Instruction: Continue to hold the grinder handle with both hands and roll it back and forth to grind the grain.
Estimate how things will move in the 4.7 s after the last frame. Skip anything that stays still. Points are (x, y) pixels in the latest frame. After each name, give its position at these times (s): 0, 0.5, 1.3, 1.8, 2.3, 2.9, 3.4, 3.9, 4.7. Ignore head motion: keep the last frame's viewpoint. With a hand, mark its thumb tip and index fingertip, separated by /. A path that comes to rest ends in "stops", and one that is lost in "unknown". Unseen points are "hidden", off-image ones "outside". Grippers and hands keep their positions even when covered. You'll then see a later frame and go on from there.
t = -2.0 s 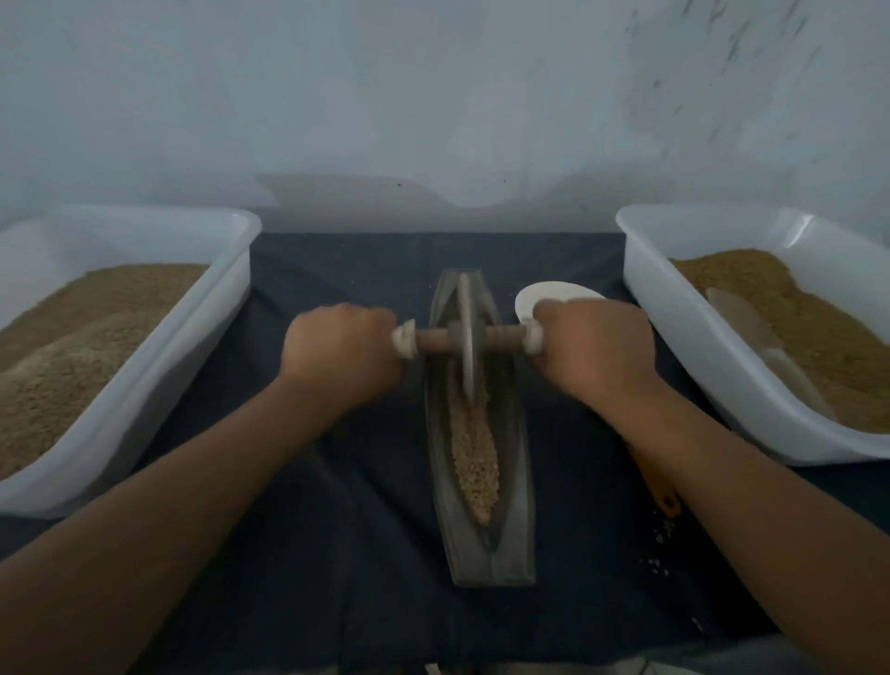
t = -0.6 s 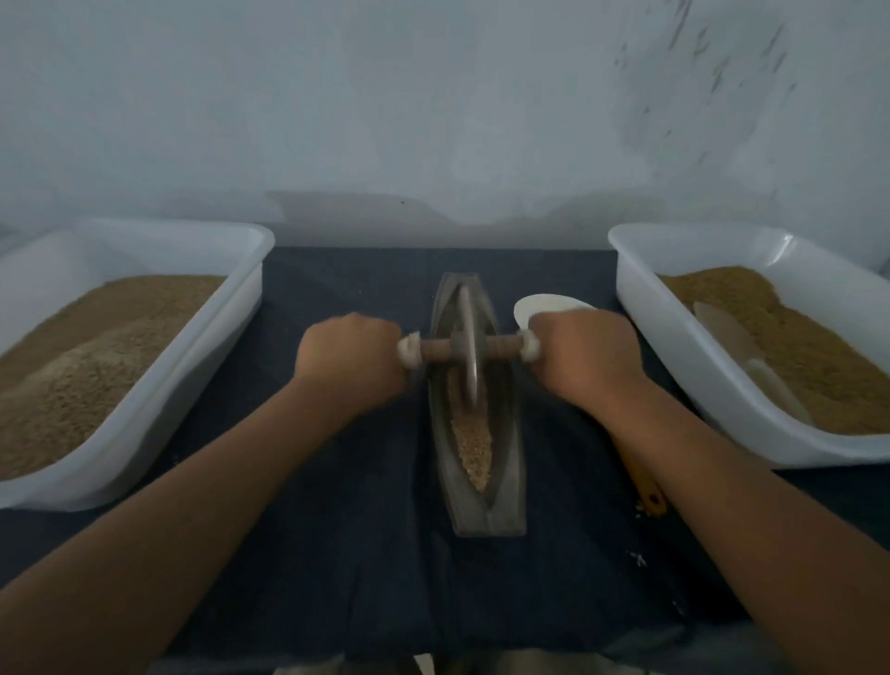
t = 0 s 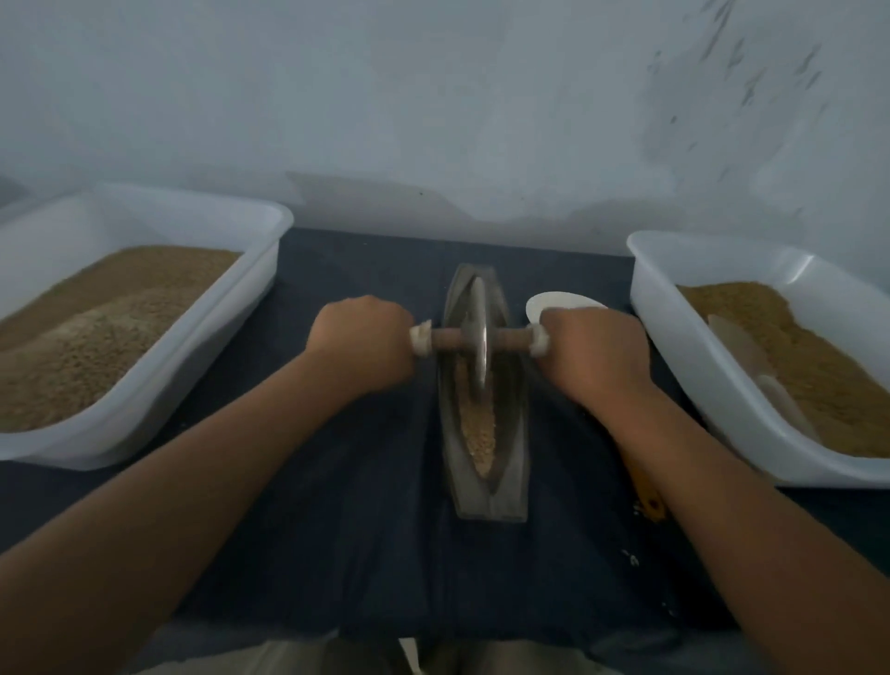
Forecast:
metal grinding wheel with wooden handles: (480, 338) (479, 317) (496, 403) (488, 376) (477, 340) (484, 351) (484, 315) (479, 370) (446, 320)
orange-handled brush: (644, 487) (644, 487) (644, 487) (644, 487) (644, 487) (644, 487) (644, 487) (644, 487) (634, 417)
left hand: (407, 347)/(389, 348) (410, 326)/(394, 327) (394, 402)/(379, 389) (402, 374)/(381, 372) (411, 348)/(389, 356) (404, 359)/(384, 360) (416, 316)/(398, 319) (410, 372)/(386, 382) (398, 380)/(399, 376)
right hand: (545, 324)/(559, 345) (539, 314)/(553, 335) (554, 408)/(588, 417) (547, 374)/(576, 395) (552, 336)/(564, 348) (546, 344)/(565, 364) (546, 320)/(557, 336) (532, 404)/(525, 369) (632, 417)/(601, 426)

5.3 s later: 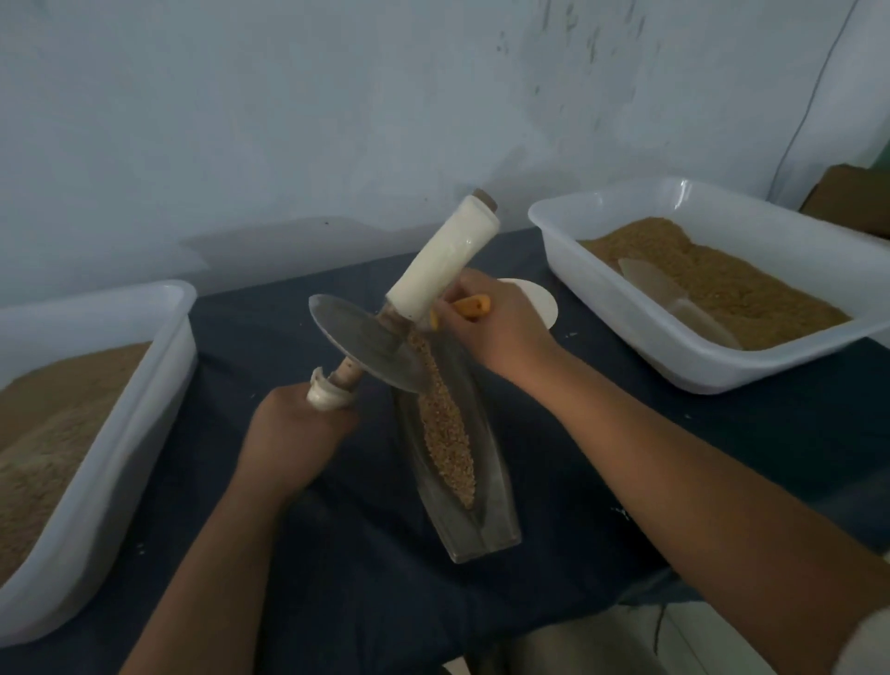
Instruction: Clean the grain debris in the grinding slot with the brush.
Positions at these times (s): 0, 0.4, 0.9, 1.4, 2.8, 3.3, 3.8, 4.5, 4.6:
metal grinding wheel with wooden handles: (373, 341) (351, 333) (353, 335) (362, 337) (377, 341) (383, 343) (411, 368) (438, 382) (431, 359)
orange-handled brush: (456, 309) (438, 313) (436, 346) (453, 407) (435, 412) (493, 394) (587, 414) (603, 449) (603, 449)
left hand: (347, 418)/(334, 425) (333, 408)/(324, 416) (331, 413)/(320, 412) (340, 410)/(332, 406) (346, 409)/(343, 404) (342, 404)/(328, 427) (355, 395)/(333, 429) (358, 409)/(341, 414) (361, 385)/(341, 392)
right hand: (434, 301)/(448, 313) (423, 307)/(443, 318) (427, 344)/(445, 352) (443, 349)/(472, 381) (443, 337)/(463, 373) (538, 306)/(535, 340) (657, 422)/(593, 401) (487, 374)/(506, 374) (483, 350)/(499, 355)

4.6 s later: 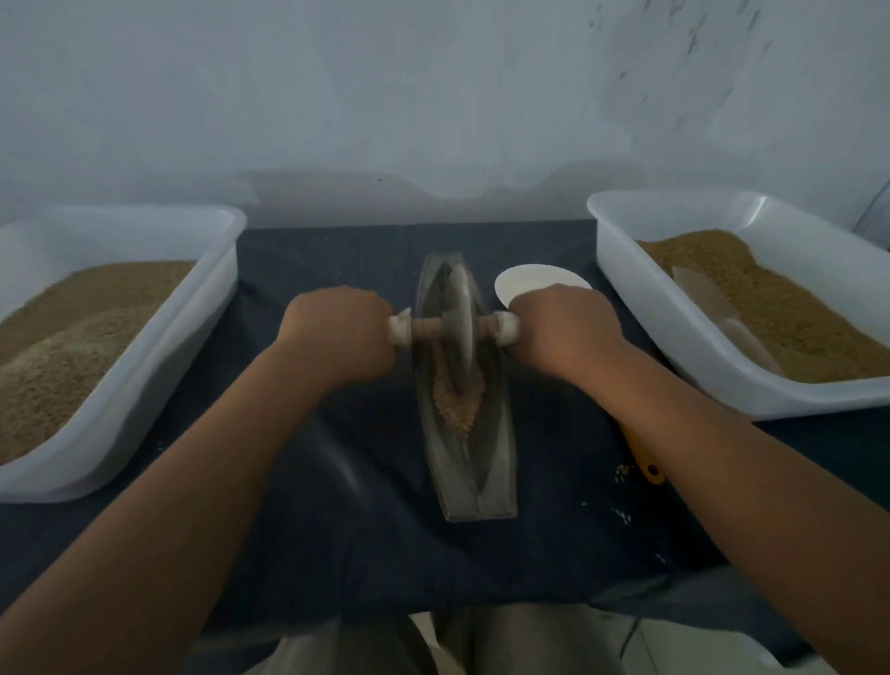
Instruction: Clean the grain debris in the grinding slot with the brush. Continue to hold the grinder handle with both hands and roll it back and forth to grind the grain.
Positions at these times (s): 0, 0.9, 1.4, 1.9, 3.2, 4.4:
metal grinding wheel with wooden handles: (459, 327) (461, 348) (462, 316) (456, 302) (462, 353) (461, 386)
left hand: (386, 338)/(366, 341) (384, 354)/(359, 361) (387, 328)/(369, 331) (387, 311)/(367, 318) (380, 359)/(354, 365) (373, 399)/(344, 401)
right hand: (513, 329)/(528, 336) (520, 357)/(544, 360) (518, 320)/(537, 328) (520, 306)/(529, 317) (519, 349)/(554, 364) (537, 381)/(559, 383)

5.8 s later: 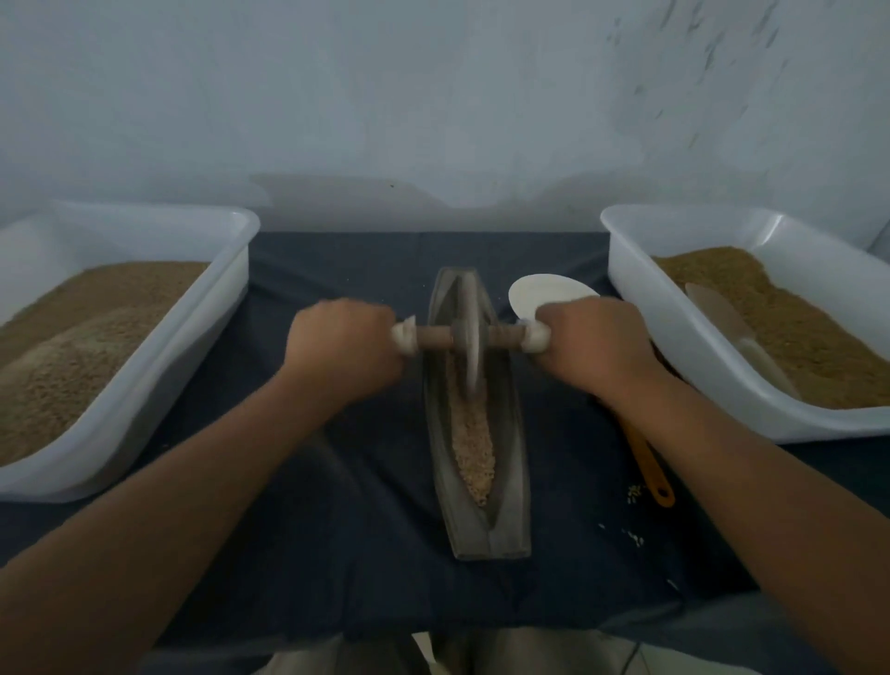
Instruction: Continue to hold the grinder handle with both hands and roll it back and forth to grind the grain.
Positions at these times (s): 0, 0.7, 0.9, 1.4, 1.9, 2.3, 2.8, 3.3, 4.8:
metal grinding wheel with wooden handles: (471, 337) (459, 312) (475, 382) (461, 342) (465, 307) (474, 351) (472, 381) (473, 393) (462, 311)
left hand: (395, 343)/(370, 348) (400, 313)/(373, 331) (395, 372)/(361, 396) (393, 346)/(365, 361) (402, 306)/(378, 322) (396, 345)/(362, 360) (386, 376)/(354, 389) (375, 406)/(349, 411) (397, 306)/(368, 325)
right hand: (527, 332)/(556, 346) (525, 310)/(539, 318) (545, 375)/(575, 383) (537, 336)/(558, 339) (524, 311)/(546, 323) (531, 347)/(563, 363) (549, 389)/(582, 395) (548, 389)/(581, 389) (521, 300)/(545, 316)

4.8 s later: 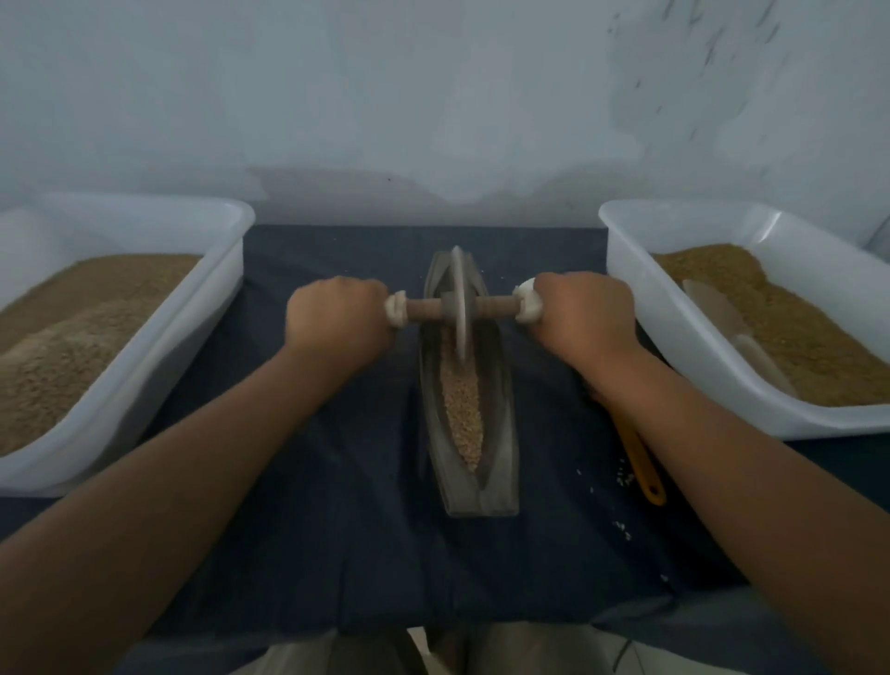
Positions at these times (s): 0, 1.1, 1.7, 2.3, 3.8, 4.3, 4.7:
metal grinding wheel with wooden handles: (460, 306) (466, 302) (455, 300) (449, 297) (478, 382) (474, 395) (466, 317)
left hand: (394, 300)/(365, 319) (398, 301)/(373, 315) (392, 306)/(370, 320) (392, 305)/(367, 317) (383, 380)/(354, 388) (386, 380)/(350, 403) (397, 311)/(369, 329)
right hand: (520, 295)/(543, 312) (518, 296)/(541, 311) (520, 294)/(545, 304) (515, 297)/(545, 302) (548, 382)/(581, 392) (557, 381)/(590, 396) (526, 300)/(551, 320)

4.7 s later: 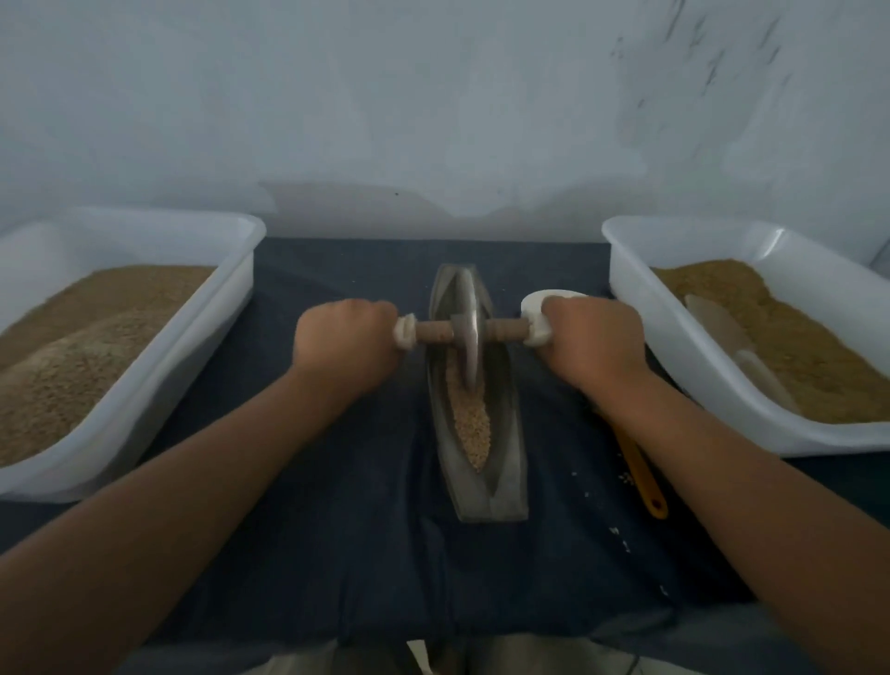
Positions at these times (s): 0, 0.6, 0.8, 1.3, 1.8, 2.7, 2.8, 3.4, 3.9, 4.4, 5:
metal grinding wheel with wooden handles: (470, 330) (474, 334) (478, 406) (479, 392) (476, 343) (474, 353) (469, 312) (478, 313) (469, 370) (475, 410) (483, 413)
left hand: (402, 324)/(374, 341) (400, 331)/(371, 340) (385, 399)/(358, 415) (393, 384)/(363, 400) (396, 343)/(371, 356) (395, 360)/(375, 357) (404, 309)/(382, 319) (412, 314)/(387, 311) (386, 386)/(366, 391) (379, 424)/(356, 421) (387, 414)/(359, 422)
right hand: (528, 314)/(554, 334) (530, 324)/(554, 342) (562, 411)/(588, 407) (554, 385)/(586, 395) (534, 331)/(561, 349) (537, 349)/(567, 364) (524, 300)/(550, 321) (531, 307)/(547, 333) (539, 355)/(565, 364) (563, 397)/(594, 406) (567, 412)/(591, 414)

